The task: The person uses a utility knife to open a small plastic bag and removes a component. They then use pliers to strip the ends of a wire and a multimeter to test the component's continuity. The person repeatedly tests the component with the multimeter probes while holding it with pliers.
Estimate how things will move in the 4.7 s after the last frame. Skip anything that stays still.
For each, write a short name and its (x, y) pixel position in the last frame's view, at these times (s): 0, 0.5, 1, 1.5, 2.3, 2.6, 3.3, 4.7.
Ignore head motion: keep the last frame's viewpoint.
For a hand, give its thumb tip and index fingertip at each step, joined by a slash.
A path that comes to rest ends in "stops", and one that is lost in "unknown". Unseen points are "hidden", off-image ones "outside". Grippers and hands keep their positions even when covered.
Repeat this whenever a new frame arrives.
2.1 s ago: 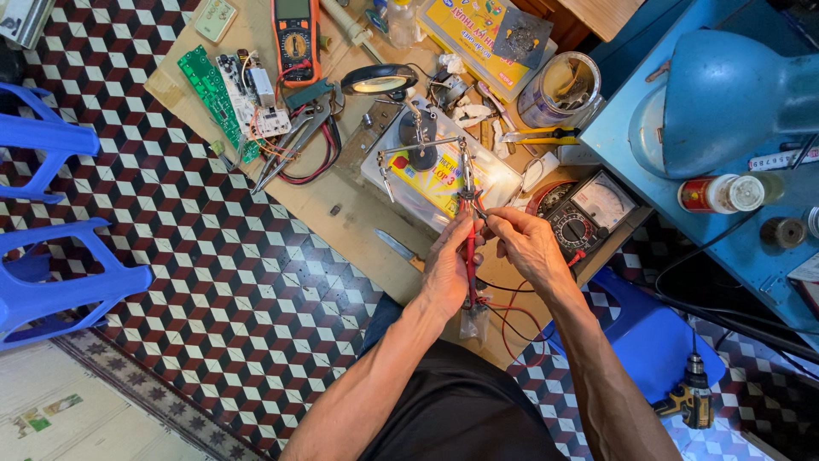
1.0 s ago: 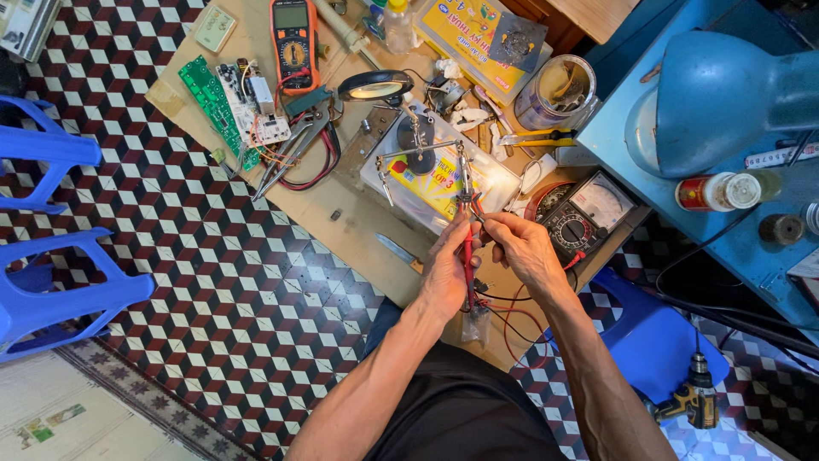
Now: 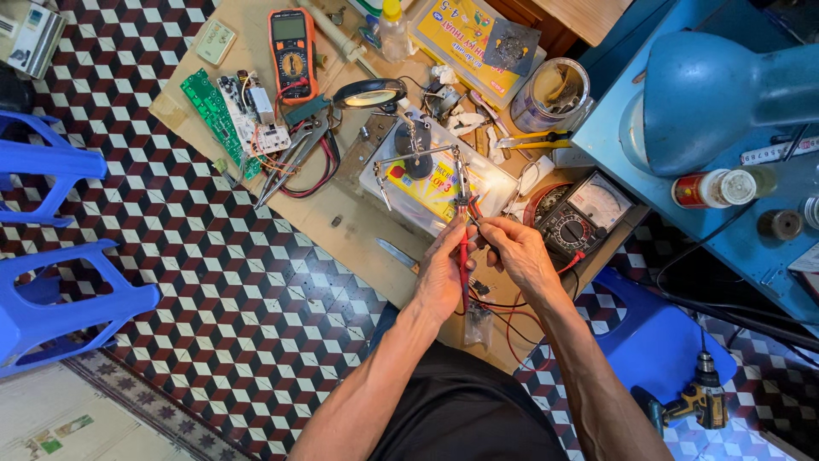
red multimeter probe: (463, 256) (465, 266) (489, 280) (500, 266) (492, 214) (537, 250) (535, 259) (456, 373)
black multimeter probe: (477, 224) (500, 233) (486, 249) (473, 265) (466, 252) (491, 266) (506, 315) (447, 393)
left hand: (458, 229)/(462, 215) (458, 240)/(469, 234) (482, 251)/(489, 240) (475, 244)/(484, 242) (463, 218)/(469, 215) (476, 233)/(486, 225) (541, 272)/(545, 275) (437, 370)/(445, 359)
right hand: (486, 227)/(476, 228) (499, 244)/(494, 236) (475, 277)/(479, 249) (488, 258)/(484, 240) (501, 211)/(489, 200) (561, 219)/(543, 213) (565, 244)/(545, 239) (446, 366)/(442, 358)

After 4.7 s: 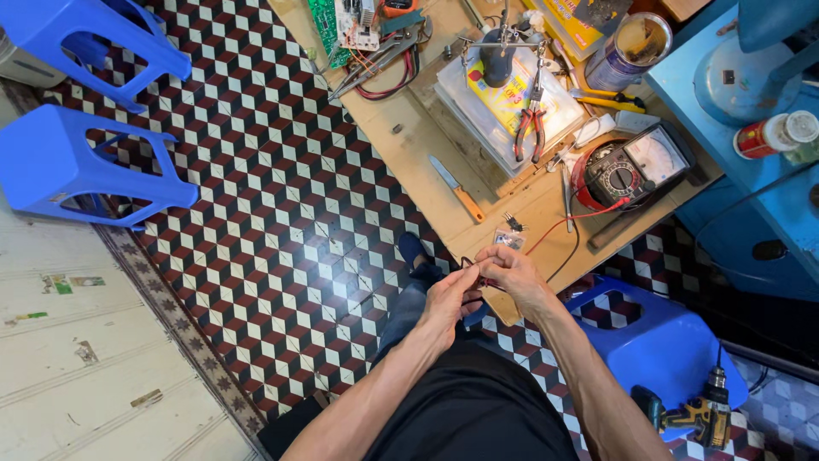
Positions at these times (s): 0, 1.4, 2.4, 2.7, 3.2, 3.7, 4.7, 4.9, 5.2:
red multimeter probe: (486, 280) (444, 284) (450, 231) (562, 278) (607, 207) (511, 187) (672, 58) (666, 70) (622, 115)
black multimeter probe: (472, 298) hidden hidden (546, 342) (540, 249) (494, 126) (505, 42) (480, 34) (458, 47)
left hand: (470, 269)/(476, 269) (453, 282)/(468, 292) (489, 247)/(511, 247) (583, 309)/(566, 335) (544, 290)/(535, 270) (500, 115)/(511, 124) (514, 30)/(528, 16) (511, 34)/(516, 36) (499, 46)/(505, 54)
right hand: (479, 268)/(476, 262) (490, 312)/(487, 308) (550, 378)/(543, 375) (598, 265)/(536, 263) (572, 205)/(550, 209) (492, 171)/(482, 171) (677, 53)/(709, 27) (686, 55)/(668, 35) (617, 89)/(598, 86)

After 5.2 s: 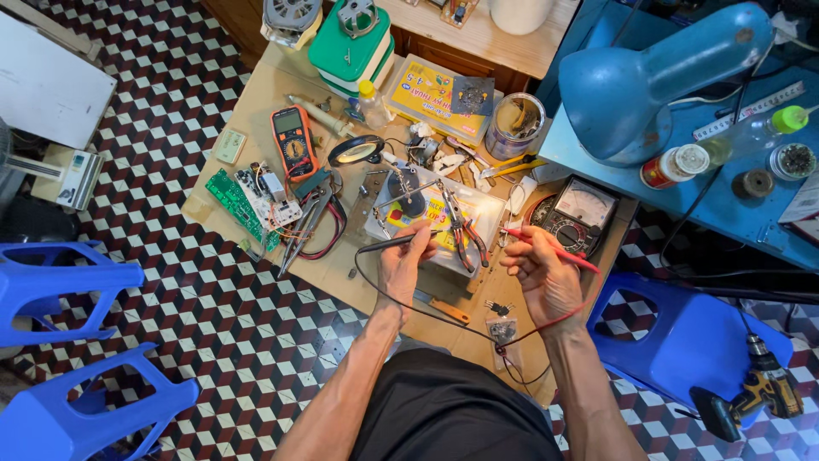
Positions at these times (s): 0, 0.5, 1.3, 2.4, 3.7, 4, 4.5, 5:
red multimeter probe: (557, 252) (525, 239) (522, 238) (516, 245) (512, 242) stops
black multimeter probe: (388, 243) (400, 222) (416, 214) stops
left hand: (422, 231)/(430, 225) (433, 214)/(439, 214) (446, 210)/(448, 219) stops
right hand: (541, 235)/(523, 228) (506, 232)/(502, 223) (500, 227)/(498, 226) (496, 237)/(493, 233) (488, 234)/(487, 232) stops

